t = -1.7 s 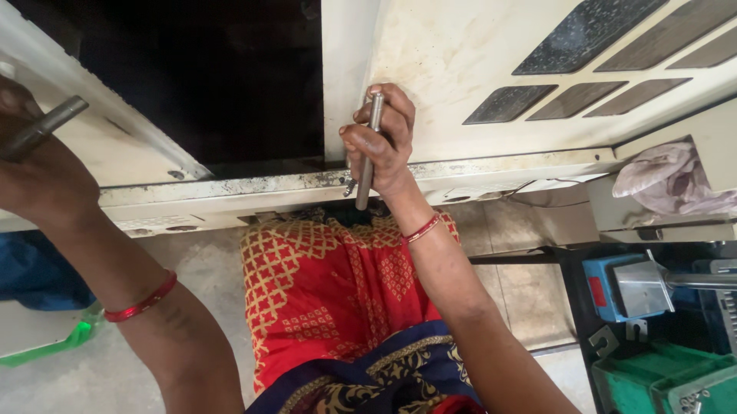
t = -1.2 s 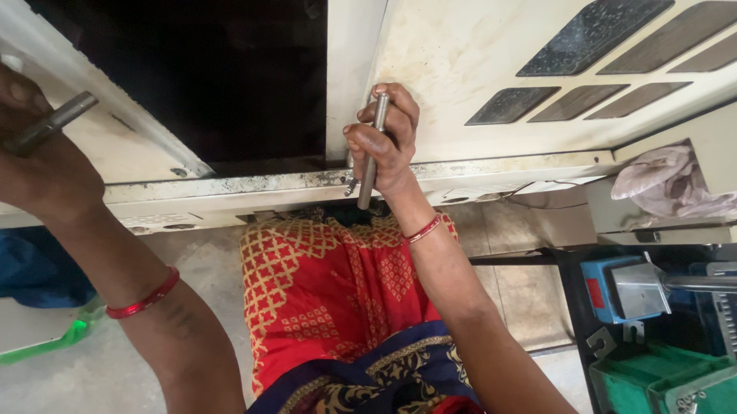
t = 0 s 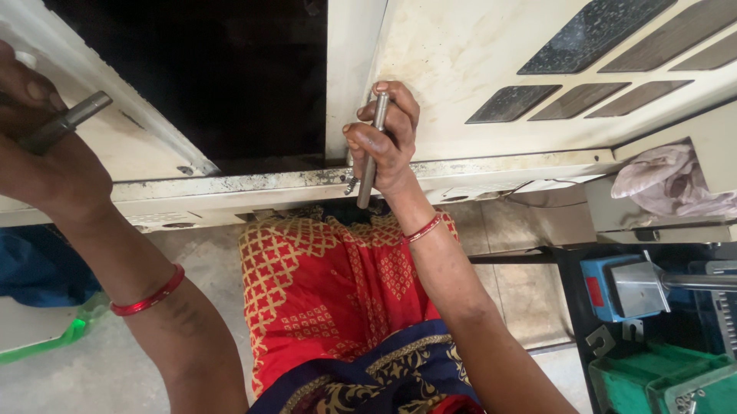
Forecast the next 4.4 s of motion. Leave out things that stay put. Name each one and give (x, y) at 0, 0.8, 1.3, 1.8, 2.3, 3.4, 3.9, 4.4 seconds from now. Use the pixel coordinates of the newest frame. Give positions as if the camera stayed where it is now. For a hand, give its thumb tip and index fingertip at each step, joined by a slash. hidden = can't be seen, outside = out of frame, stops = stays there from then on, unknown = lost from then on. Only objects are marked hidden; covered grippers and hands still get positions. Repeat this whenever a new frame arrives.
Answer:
dull steel rod: (67, 122) (65, 122) (63, 121) (60, 121) (56, 122) stops
left hand: outside/(47, 117) outside/(47, 113) outside/(43, 109) outside/(41, 108) outside/(41, 106) outside/(39, 100) (2, 120)/(37, 98) outside/(13, 98)
right hand: (340, 128)/(349, 129) (337, 127)/(347, 129) (335, 130)/(346, 129) (334, 130)/(345, 128) (336, 125)/(345, 127) (333, 128)/(344, 128) (344, 117)/(344, 123) (353, 113)/(357, 120)

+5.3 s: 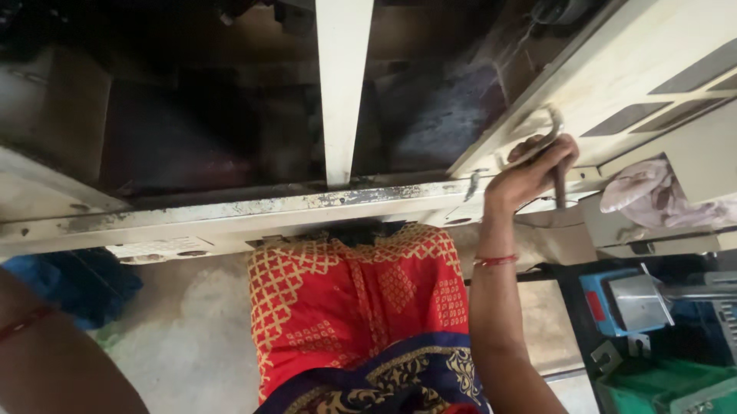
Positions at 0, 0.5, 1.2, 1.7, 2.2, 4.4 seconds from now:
cream sliding door with several window panes: (639, 86) (695, 67) (563, 141) stops
dull steel rod: hidden hidden hidden (129, 104) hidden (198, 185)
steel rod with grooved tip: (558, 182) (626, 175) (317, 208) (296, 180) (308, 185) hidden
right hand: (573, 147)/(558, 140) (636, 151)/(632, 141) (299, 198)/(293, 181) (288, 184)/(284, 177) (297, 192)/(288, 182) (106, 28)/(118, 18)

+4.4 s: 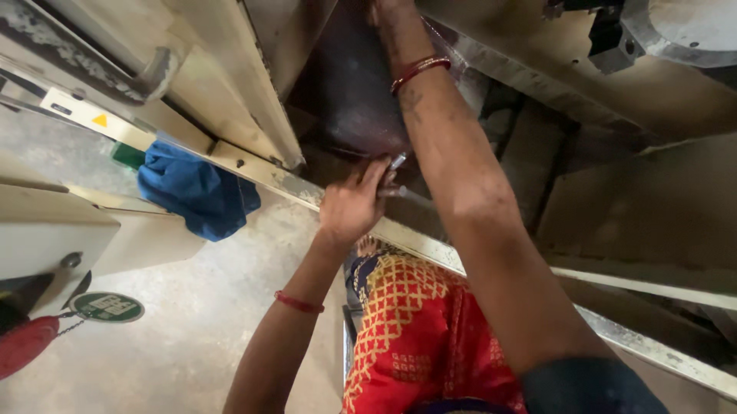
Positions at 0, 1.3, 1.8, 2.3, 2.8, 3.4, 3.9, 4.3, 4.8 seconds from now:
dull steel rod: (386, 191) (535, 306) (671, 295) (674, 287) (689, 278) hidden hidden hidden hidden
shiny machined steel pin: (394, 166) (516, 273) outside outside (560, 277) (581, 283) (580, 281) (589, 286) (583, 282)
shiny machined steel pin: hidden hidden outside outside (589, 277) (609, 276) (609, 274) (621, 280) (616, 277)
left hand: (378, 190)/(386, 157) (543, 311)/(527, 258) outside outside (563, 280)/(568, 262) (572, 282)/(581, 264) (572, 283)/(581, 262) (582, 286)/(594, 267) (576, 285)/(583, 263)
right hand: outside (515, 306)/(528, 286) (657, 286)/(671, 284) (654, 287)/(673, 286) (672, 271)/outside outside outside outside outside

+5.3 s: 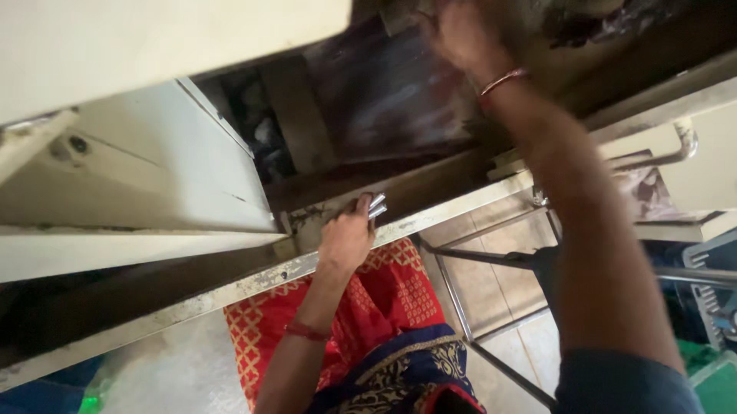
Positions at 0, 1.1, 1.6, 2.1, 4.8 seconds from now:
cream sliding door with several window panes: (662, 115) (662, 115) (662, 115) (629, 93) (425, 223)
shiny machined steel pin: (375, 212) (371, 215) (368, 211) (373, 204) (50, 395)
left hand: (370, 220)/(367, 196) (367, 220)/(362, 201) (364, 218)/(359, 196) (369, 209)/(364, 188) (73, 371)/(62, 374)
right hand: (447, 1)/outside outside outside (662, 127)/(645, 117) (310, 247)/(328, 239)

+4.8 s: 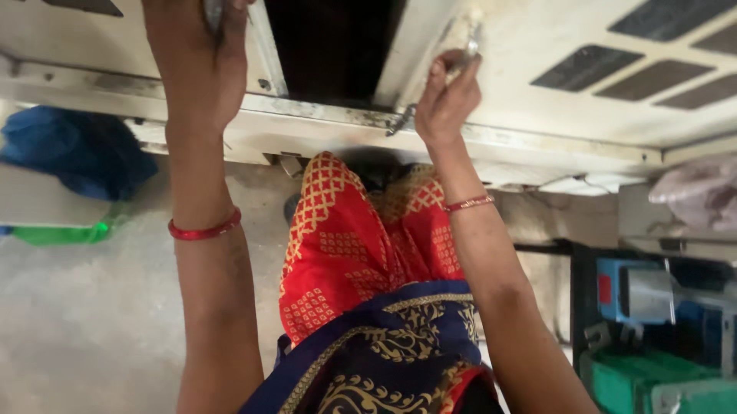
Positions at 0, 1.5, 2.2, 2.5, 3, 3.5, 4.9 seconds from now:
cream sliding door with several window panes: (576, 58) (448, 102) (448, 102) (448, 102) hidden hidden hidden
cream sliding door with metal handle: (115, 34) (360, 105) stops
shiny machined steel pin: (212, 17) hidden (415, 213) (411, 221) (415, 227) (412, 230) (425, 249)
shiny machined steel pin: hidden hidden (429, 217) (456, 246) (434, 252) (427, 251) (461, 231)
right hand: (437, 59)/(471, 41) (435, 103)/(480, 79) (436, 243)/(436, 228) (457, 265)/(457, 251) (447, 273)/(440, 256) (442, 272)/(433, 269) (465, 258)/(453, 257)

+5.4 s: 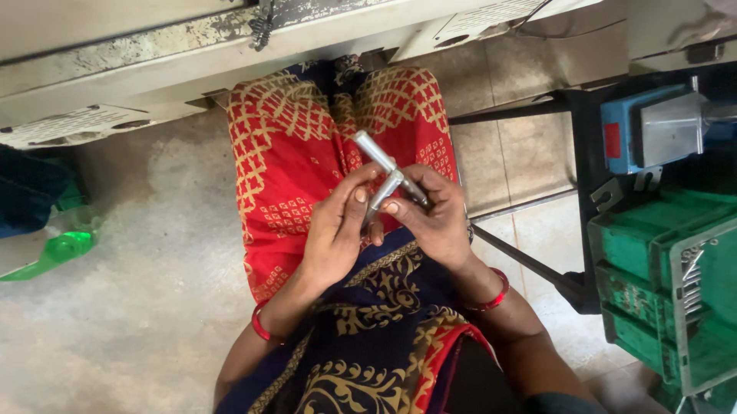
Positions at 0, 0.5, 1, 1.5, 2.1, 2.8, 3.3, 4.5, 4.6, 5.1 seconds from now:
shiny machined steel pin: (381, 198) (378, 201) (374, 198) (372, 192) (373, 188) (341, 180) (330, 167) (325, 189) (324, 185) (353, 188)
shiny machined steel pin: (391, 168) (387, 171) (390, 161) (386, 165) (382, 168) (385, 151) (327, 183) (399, 197) (506, 208) (602, 158)
left hand: (362, 193)/(379, 171) (357, 191)/(375, 179) (363, 199)/(373, 169) (382, 211)/(364, 158) (365, 217)/(360, 146) (340, 179)/(355, 170) (312, 173)/(340, 144) (306, 174)/(342, 156) (315, 173)/(339, 151) (350, 170)/(368, 160)
right hand: (386, 203)/(390, 181) (393, 199)/(386, 184) (394, 194)/(384, 179) (384, 204)/(381, 180) (387, 200)/(380, 196) (395, 187)/(380, 179) (360, 199)/(358, 179) (423, 215)/(419, 195) (472, 205)/(473, 181) (581, 167)/(580, 165)

